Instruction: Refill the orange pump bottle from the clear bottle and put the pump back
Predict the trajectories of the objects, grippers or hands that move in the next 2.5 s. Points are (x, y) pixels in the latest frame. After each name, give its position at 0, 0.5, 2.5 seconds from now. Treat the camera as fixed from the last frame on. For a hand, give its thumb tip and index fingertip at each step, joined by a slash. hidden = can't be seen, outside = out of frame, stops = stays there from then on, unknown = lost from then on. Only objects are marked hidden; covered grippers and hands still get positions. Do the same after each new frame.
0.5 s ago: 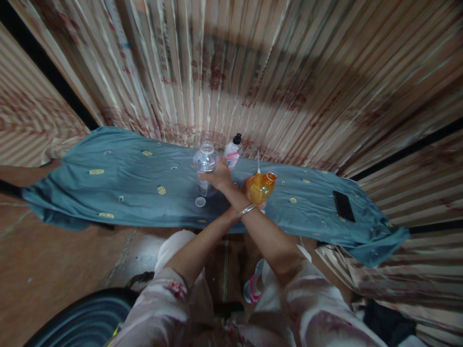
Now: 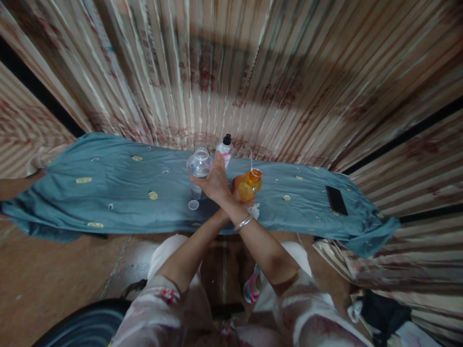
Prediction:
crumpled beige cloth: (252, 210) (252, 210) (243, 218)
right hand: (191, 177)/(214, 148) (255, 212)/(270, 186) (245, 201)/(249, 195)

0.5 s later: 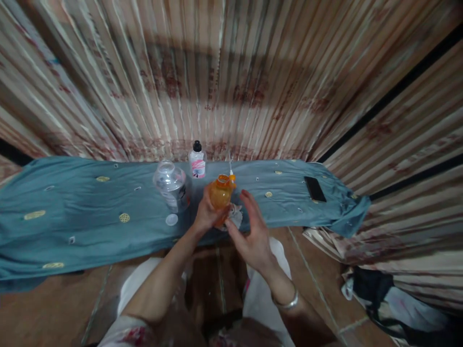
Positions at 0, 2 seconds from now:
left hand: (234, 205)/(217, 184) (226, 206)/(209, 191)
right hand: (229, 221)/(239, 192) (228, 206)/(231, 199)

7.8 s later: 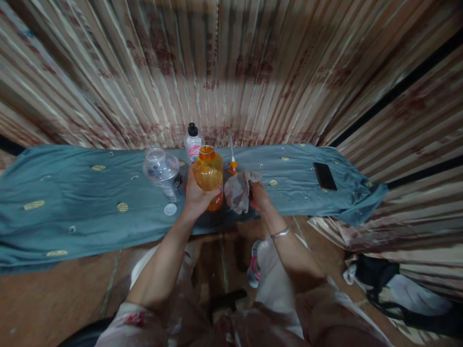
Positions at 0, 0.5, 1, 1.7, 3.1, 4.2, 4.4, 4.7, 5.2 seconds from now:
orange translucent bottle: (209, 176) (202, 173) (208, 176) (210, 180) (221, 184) (219, 185) (218, 185) stops
orange pump head with tube: (233, 165) (233, 165) (233, 164) (258, 170) (274, 133) (216, 159) (212, 160) (211, 157) (207, 155)
left hand: (221, 185)/(201, 164) (214, 183)/(195, 161) (219, 184)/(199, 164) (219, 190)/(203, 169) (227, 194)/(216, 170) (226, 194)/(214, 169) stops

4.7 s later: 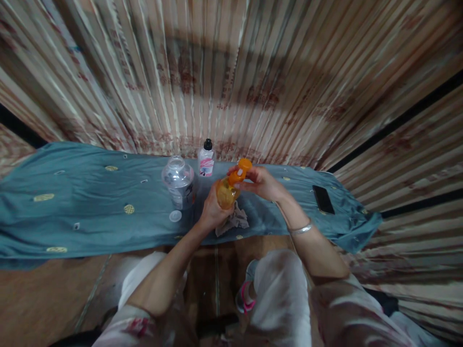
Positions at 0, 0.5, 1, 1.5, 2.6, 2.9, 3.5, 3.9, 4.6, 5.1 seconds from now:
orange pump head with tube: (239, 172) (236, 170) (236, 171) (236, 169) (235, 169) (235, 169) (231, 168) stops
left hand: (232, 205)/(223, 181) (232, 204)/(221, 180) (232, 203)/(221, 180) (233, 204)/(220, 181) (232, 203)/(220, 180) (231, 204)/(220, 181) (231, 204)/(218, 181) (230, 202)/(217, 181) (229, 203)/(216, 180) (233, 199)/(213, 172)
right hand: (231, 191)/(228, 178) (226, 186)/(226, 178) (223, 188)/(226, 170) (221, 180)/(230, 170) (226, 179)/(223, 170) (223, 177)/(228, 172) (222, 181)/(225, 165) (224, 179)/(219, 171) (216, 176)/(224, 173) (214, 175)/(227, 173)

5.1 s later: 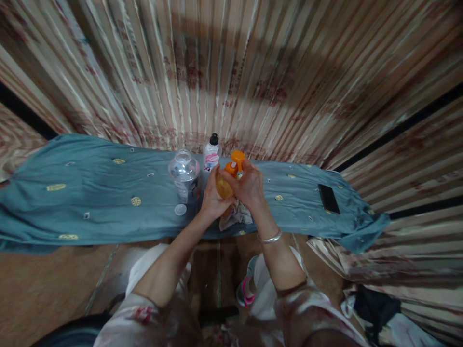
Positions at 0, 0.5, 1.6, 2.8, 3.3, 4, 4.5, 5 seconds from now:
left hand: (237, 194)/(218, 166) (231, 178)/(228, 167) (230, 177)/(229, 166) (235, 178)/(228, 164) stops
right hand: (220, 169)/(232, 168) (218, 170)/(230, 168) (220, 173)/(227, 162) (224, 174)/(223, 171) (223, 176)/(227, 168) (226, 176)/(230, 172) (227, 176)/(227, 171) (225, 173)/(226, 171)

